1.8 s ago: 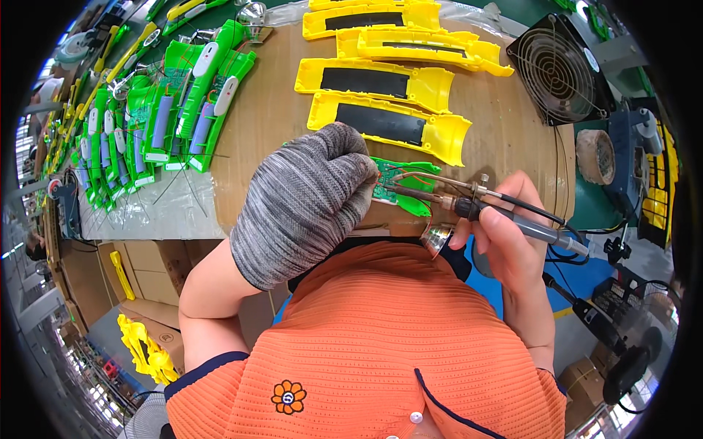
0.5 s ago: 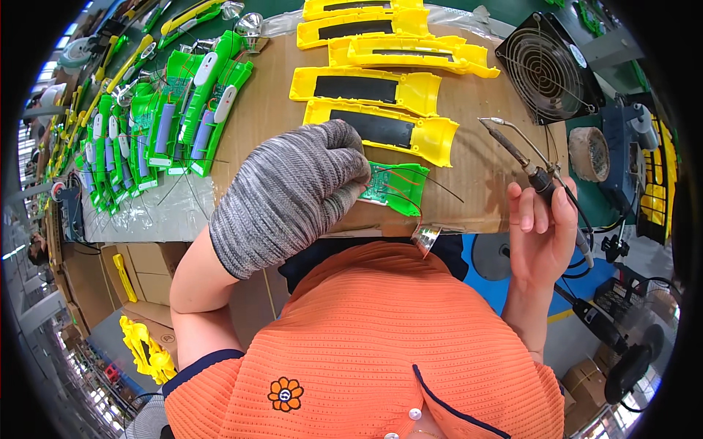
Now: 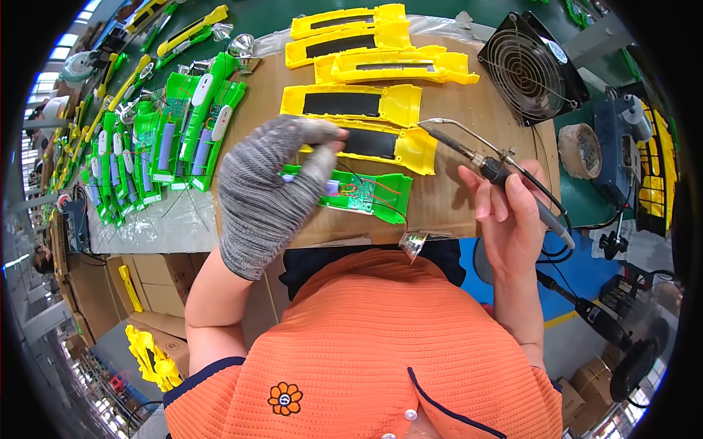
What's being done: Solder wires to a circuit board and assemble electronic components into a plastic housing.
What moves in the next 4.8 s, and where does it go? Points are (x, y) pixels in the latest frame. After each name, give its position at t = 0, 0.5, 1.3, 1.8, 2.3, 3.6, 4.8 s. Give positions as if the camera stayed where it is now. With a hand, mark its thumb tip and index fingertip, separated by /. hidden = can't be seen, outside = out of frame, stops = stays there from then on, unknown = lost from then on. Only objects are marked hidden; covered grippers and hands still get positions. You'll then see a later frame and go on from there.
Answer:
soldering iron with solder feed tube: (498, 173) (483, 178) (466, 181) (464, 179) (463, 179) (505, 192) (463, 184)
yellow housing shell with black panel: (368, 144) (412, 170) (414, 170) stops
left hand: (337, 151)/(341, 138) (364, 162)/(368, 153) (364, 158)/(367, 150) (365, 159)/(370, 152) (364, 162)/(368, 154) (357, 155)/(363, 146) (360, 157)/(357, 153)
right hand: (513, 176)/(513, 177) (495, 178)/(501, 173) (477, 180)/(486, 177) (477, 174)/(485, 174) (475, 177)/(485, 175) (521, 192)/(522, 194) (469, 187)/(483, 181)

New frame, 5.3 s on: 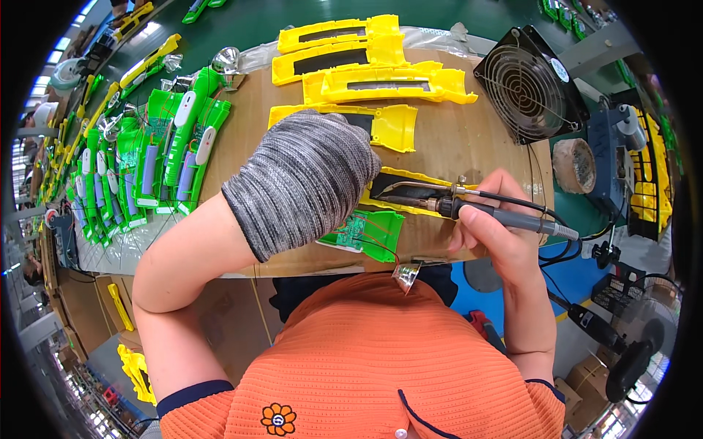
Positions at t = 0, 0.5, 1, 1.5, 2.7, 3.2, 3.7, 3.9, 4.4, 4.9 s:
soldering iron with solder feed tube: (455, 209) (491, 207) (494, 211) (491, 203) (482, 205) (483, 205) (495, 206) (509, 193) (491, 169) (504, 222)
yellow housing shell with black panel: (413, 192) (413, 192) (418, 196) (410, 192) (419, 194) (419, 194) (419, 194) (418, 194) (397, 162) (372, 160)
left hand: (353, 181)/(350, 176) (352, 178)/(347, 175) (345, 180)/(344, 170) (366, 225)/(373, 215) (387, 195)/(380, 187) (392, 195)/(386, 187) (396, 193)/(391, 187) (395, 195)/(387, 189) (378, 168)/(365, 162) (261, 238)/(279, 219)
right hand: (465, 210)/(477, 205) (504, 209)/(510, 205) (508, 213)/(514, 207) (505, 207)/(501, 207) (489, 207)/(502, 202) (492, 209)/(504, 201) (511, 206)/(518, 202) (521, 200)/(522, 200) (509, 175)/(508, 179) (521, 225)/(521, 227)

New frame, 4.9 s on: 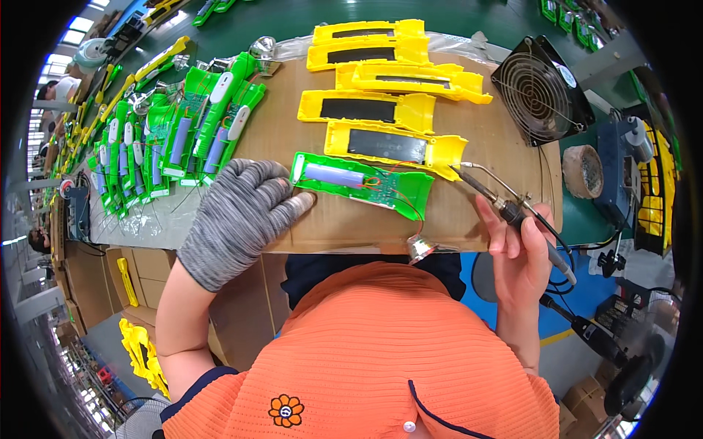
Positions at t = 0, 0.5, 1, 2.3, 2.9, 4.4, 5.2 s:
soldering iron with solder feed tube: (513, 214) (509, 198) (467, 165) (450, 169) (450, 168) (526, 198) (508, 188)
yellow housing shell with black panel: (394, 148) (401, 149) (411, 152) stops
left hand: (284, 211)/(303, 196) (381, 179)/(390, 154) (340, 152)/(339, 145) (363, 147)/(359, 144) (364, 147)/(359, 141) (343, 138)/(349, 129) (375, 144)/(373, 128)
right hand: (529, 218)/(528, 220) (526, 205)/(525, 203) (479, 171)/(491, 164) (454, 172)/(467, 167) (458, 172)/(470, 167) (541, 207)/(539, 210) (522, 197)/(525, 196)

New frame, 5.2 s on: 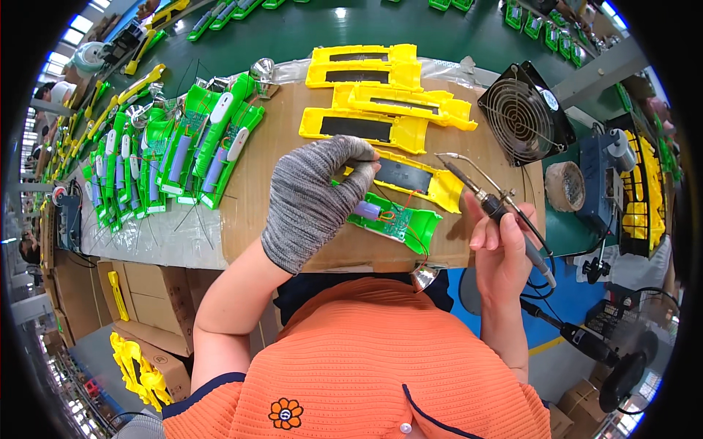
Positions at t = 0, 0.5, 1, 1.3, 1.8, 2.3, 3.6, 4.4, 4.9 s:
soldering iron with solder feed tube: (494, 207) (473, 194) (456, 195) (447, 195) (444, 194) (444, 194) (559, 238) (512, 213) (479, 244)
yellow housing shell with black panel: (404, 177) (404, 177) (404, 177) (404, 177) (404, 177) (404, 177) (421, 185) (396, 174) (396, 174)
left hand: (371, 169)/(369, 154) (342, 164)/(338, 158) (362, 169)/(362, 164) (364, 172)/(362, 166) (364, 171)/(363, 167) (363, 171)/(360, 169) (362, 169)/(357, 165) (298, 214)/(306, 205) (351, 224)/(358, 218)
right hand: (507, 216)/(510, 215) (481, 202)/(490, 196) (466, 198)/(477, 195) (457, 197)/(467, 194) (453, 197)/(464, 193) (453, 197)/(464, 193) (569, 244)/(566, 247) (523, 218)/(524, 221) (493, 248)/(496, 240)

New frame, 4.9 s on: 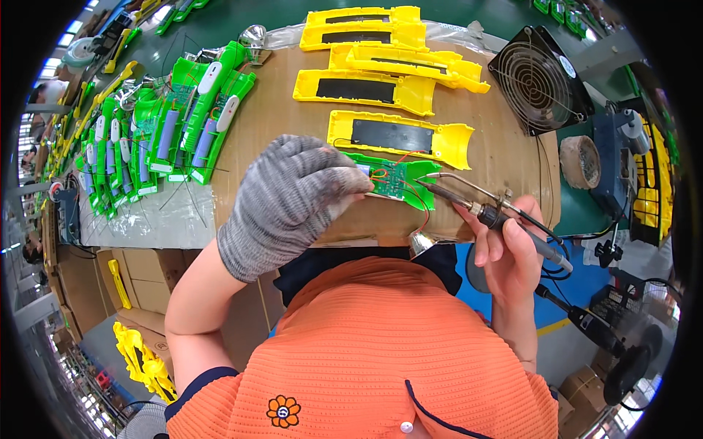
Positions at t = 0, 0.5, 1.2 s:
soldering iron with solder feed tube: (493, 217) (476, 216) (470, 216)
left hand: (350, 194)/(359, 186) (364, 190)/(375, 178) (361, 189)/(372, 177)
right hand: (509, 222)/(512, 214) (491, 217)/(500, 213) (482, 217)/(491, 215)

